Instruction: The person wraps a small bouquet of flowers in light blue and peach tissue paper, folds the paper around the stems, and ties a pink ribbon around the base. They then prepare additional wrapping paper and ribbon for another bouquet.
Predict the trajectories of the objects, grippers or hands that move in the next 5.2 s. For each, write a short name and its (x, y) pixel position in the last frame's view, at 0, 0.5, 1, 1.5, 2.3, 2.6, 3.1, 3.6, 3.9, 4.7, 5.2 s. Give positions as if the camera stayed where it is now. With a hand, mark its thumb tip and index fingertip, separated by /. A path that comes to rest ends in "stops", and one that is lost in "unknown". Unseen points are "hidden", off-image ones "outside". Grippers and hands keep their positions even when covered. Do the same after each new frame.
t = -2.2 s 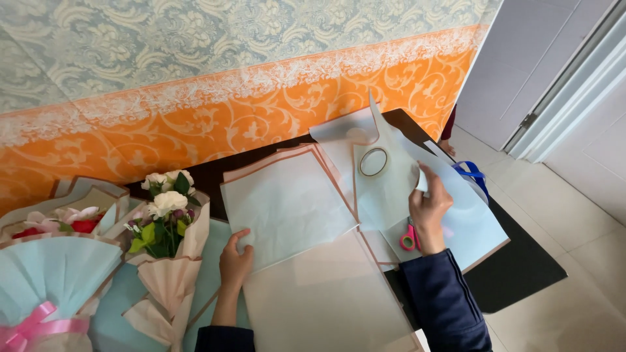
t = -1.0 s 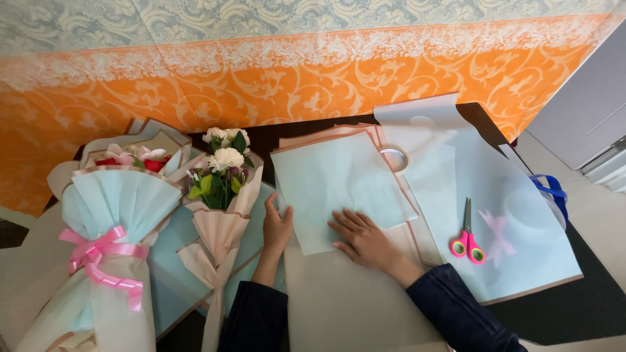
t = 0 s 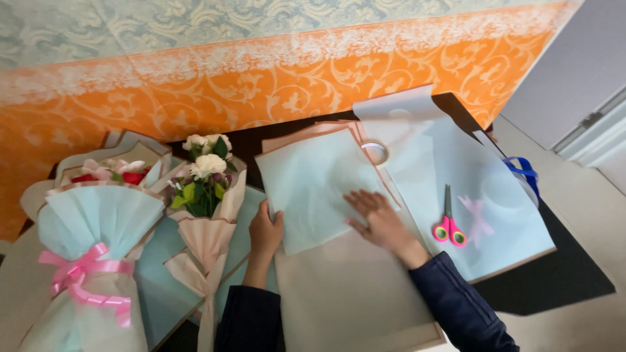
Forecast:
pink-handled scissors: (448, 220) (440, 213) (434, 216) (416, 224) (432, 231) (438, 233) (494, 273) (515, 286) stops
large light blue paper sheet: (455, 186) (455, 186) (455, 186) (455, 186) (455, 186) (455, 186) (455, 186) (455, 186) (455, 186) (457, 179) (452, 173)
left hand: (280, 211)/(270, 201) (274, 205)/(271, 191) (269, 204)/(266, 192) (269, 207)/(262, 195) (274, 213)/(263, 197) stops
right hand: (348, 222)/(345, 196) (437, 220)/(447, 208) (430, 223)/(430, 207) (410, 224)/(413, 217) (411, 220)/(410, 217) (416, 225)/(414, 221) (487, 276)/(480, 275) (488, 282)/(485, 277) (456, 276)/(455, 263) (426, 268)/(438, 237) (500, 220)/(495, 216)

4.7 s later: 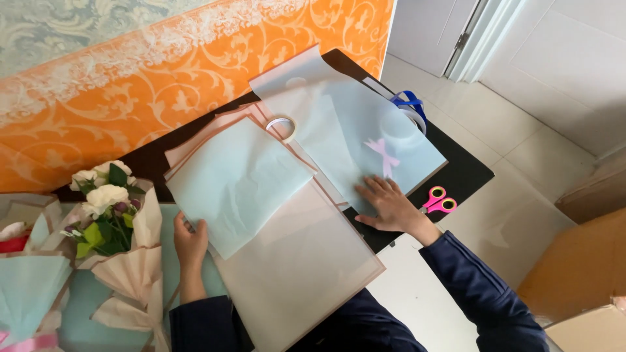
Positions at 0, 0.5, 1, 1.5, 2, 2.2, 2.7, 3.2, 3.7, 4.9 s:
small light blue paper sheet: (240, 186) (238, 185) (237, 189) (135, 189) (203, 160) (223, 181) (243, 199) (243, 200) (245, 197) (225, 173)
large light blue paper sheet: (354, 132) (349, 127) (372, 123) (291, 129) (273, 221) (280, 227) (290, 244) (296, 256) (293, 252) (289, 251)
large pale peach wrapping sheets: (293, 259) (295, 262) (295, 260) (259, 332) (259, 332) (259, 332) (259, 332) (238, 337) (237, 323) (208, 344)
left hand: (201, 223)/(185, 212) (201, 224)/(176, 212) (190, 219)/(190, 199) (73, 268)/(46, 251) (159, 225)/(148, 205) (187, 224)/(181, 205) (194, 232)/(195, 215) (212, 232)/(190, 223) (205, 225)/(182, 224) (174, 208)/(165, 201)
right hand: (354, 220)/(357, 189) (397, 156)/(394, 154) (450, 130)/(433, 109) (323, 189)/(307, 181) (272, 279)/(262, 264) (290, 273)/(271, 260) (299, 296)/(279, 281) (287, 206)/(291, 188) (291, 182)/(293, 168) (285, 137)/(286, 138)

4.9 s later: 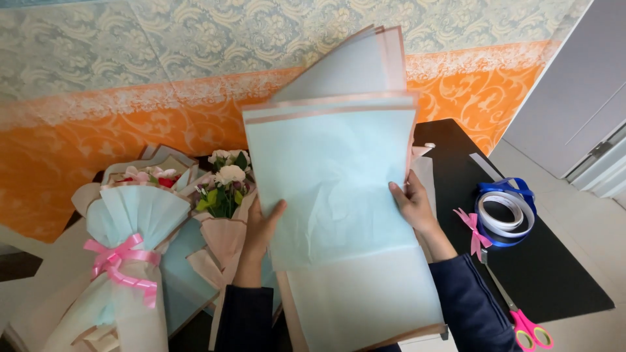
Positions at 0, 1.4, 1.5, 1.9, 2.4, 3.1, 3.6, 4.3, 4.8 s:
white tape roll: hidden (439, 162) (449, 175) stops
small light blue paper sheet: (335, 188) (338, 211) (340, 210) (340, 212) (340, 215) (343, 214) (346, 214) (333, 213) (333, 212)
large light blue paper sheet: (357, 279) (355, 287) (356, 285) (354, 290) (355, 292) (352, 296) (356, 296) (342, 289) (344, 287)
large pale peach wrapping sheets: (290, 313) (294, 297) (298, 296) (302, 301) (301, 300) (292, 305) (294, 302) (282, 294) (281, 293)
smooth peach paper sheet: (409, 198) (409, 198) (409, 198) (409, 198) (438, 167) (343, 196) (339, 205) (318, 203) (319, 202)
curled light blue paper strip: hidden hidden hidden hidden (398, 181) (398, 181) (398, 181) (431, 186) (434, 186)
left hand: (290, 199)/(283, 192) (303, 213)/(289, 204) (305, 214)/(291, 203) (306, 215)/(295, 204) (305, 215)/(296, 205) (290, 201)/(291, 204) (304, 219)/(298, 204) (288, 218)/(281, 200) (286, 218)/(283, 204)
right hand: (393, 176)/(393, 178) (443, 177)/(446, 174) (451, 187)/(456, 184) (428, 206)/(444, 210) (486, 164)/(484, 158) (382, 198)/(386, 192) (377, 210)/(382, 198) (402, 203)/(416, 200) (404, 204)/(428, 197)

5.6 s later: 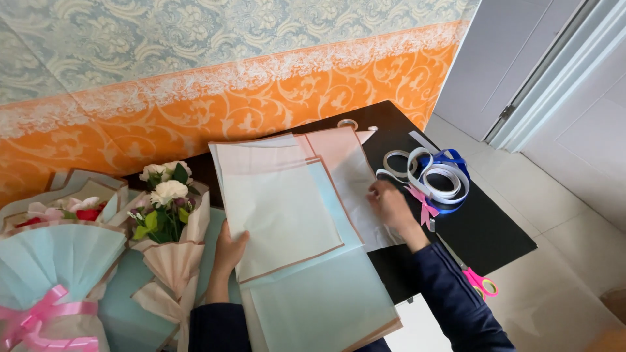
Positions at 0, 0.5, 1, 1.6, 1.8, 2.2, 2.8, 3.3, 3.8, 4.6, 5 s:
large light blue paper sheet: (318, 295) (323, 296) (322, 295) (328, 302) (327, 301) (327, 298) (329, 305) (321, 301) (318, 298) (322, 300) (322, 303)
large pale peach wrapping sheets: (251, 318) (254, 319) (254, 322) (259, 327) (260, 327) (261, 325) (261, 327) hidden hidden hidden hidden
smooth peach paper sheet: (279, 210) (282, 211) (282, 209) (285, 214) (266, 235) hidden hidden hidden hidden hidden hidden
crinkled peach paper sheet: (354, 188) (354, 188) (356, 180) (351, 109) (310, 142) (291, 198) (294, 209) (283, 206) (284, 205) (281, 211) (274, 213)
folded triangular peach paper: hidden hidden hidden hidden hidden (339, 144) (339, 144) (339, 144) (330, 138) (335, 96) (265, 216)
left hand: (249, 234)/(237, 218) (251, 233)/(235, 218) (251, 232)/(237, 216) (250, 229)/(248, 219) (239, 216)/(239, 216) (250, 218)/(245, 215) (252, 227)/(246, 212) (239, 230)/(224, 215) (240, 230)/(227, 214) (241, 228)/(225, 214) (226, 216)/(227, 213)
right hand: (368, 197)/(369, 189) (369, 203)/(388, 196) (382, 177)/(384, 177) (432, 106)/(423, 101) (388, 147)/(382, 152) (349, 195)/(346, 193) (343, 211)/(351, 191) (346, 180)/(346, 173) (334, 158)/(335, 163) (380, 101)/(375, 99) (309, 200)/(308, 189)

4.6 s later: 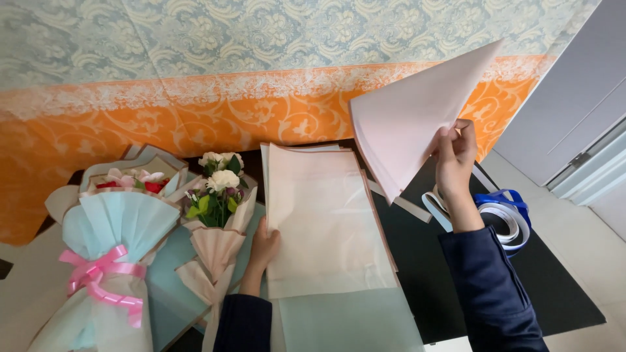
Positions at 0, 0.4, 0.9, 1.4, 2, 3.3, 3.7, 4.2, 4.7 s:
large light blue paper sheet: (347, 321) (346, 323) (346, 324) (346, 327) (344, 338) stops
large pale peach wrapping sheets: hidden hidden hidden (276, 331) (278, 348) stops
folded triangular peach paper: (413, 122) (314, 226) (316, 229) (315, 230) (309, 240) (307, 233) (302, 234) (299, 232) (307, 238)
long peach paper strip: (406, 204) (406, 204) (398, 201) (404, 169) (452, 105) (350, 203) (321, 230) (324, 229) (302, 200)
left hand: (280, 230)/(267, 214) (268, 216)/(269, 213) (282, 228)/(269, 217) stops
right hand: (446, 130)/(442, 127) (350, 216)/(350, 204) (386, 197)/(393, 184) (422, 160)/(420, 159) (463, 67)/(461, 73) (333, 227)/(329, 219) (324, 247)/(309, 239) (313, 212)/(319, 211) (320, 198)/(309, 198)

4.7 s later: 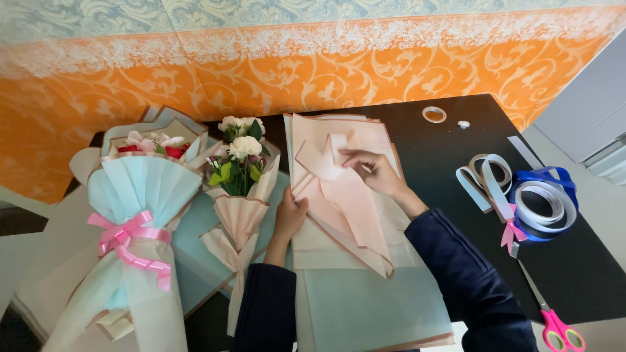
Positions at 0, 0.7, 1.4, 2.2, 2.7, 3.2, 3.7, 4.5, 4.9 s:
large light blue paper sheet: (374, 305) (376, 307) (377, 305) (374, 313) (376, 313) (417, 303) (429, 289) (444, 282) (444, 283)
large pale peach wrapping sheets: (303, 311) (305, 318) (308, 313) (305, 317) (304, 319) (355, 299) (370, 281) (380, 273) (378, 275)
crinkled peach paper sheet: (350, 194) (357, 194) (358, 191) (355, 197) (356, 202) (404, 185) (422, 179) (432, 177) (434, 175)
folded triangular peach paper: (344, 207) (349, 202) (351, 200) (346, 206) (350, 214) (396, 202) (411, 193) (423, 188) (426, 178)
long peach paper strip: (331, 166) (345, 199) (345, 199) (345, 199) (344, 204) (393, 192) (417, 193) (436, 188) (441, 178)
curled light blue paper strip: (486, 185) (482, 175) (468, 180) (374, 185) (337, 199) (380, 190) (412, 186) (429, 180) (425, 169)
left hand: (307, 199)/(295, 186) (309, 201)/(298, 188) (311, 200)/(300, 186) (307, 204)/(296, 191) (311, 201)/(295, 191) (353, 182)/(346, 166) (380, 179)/(367, 161) (376, 188)/(374, 175) (358, 159)/(352, 145)
right hand: (352, 164)/(340, 164) (463, 190)/(488, 168) (455, 190)/(471, 184) (372, 194)/(359, 187) (404, 211)/(413, 201) (447, 196)/(457, 170) (426, 227)/(428, 203) (434, 224)/(431, 202) (405, 194)/(402, 174)

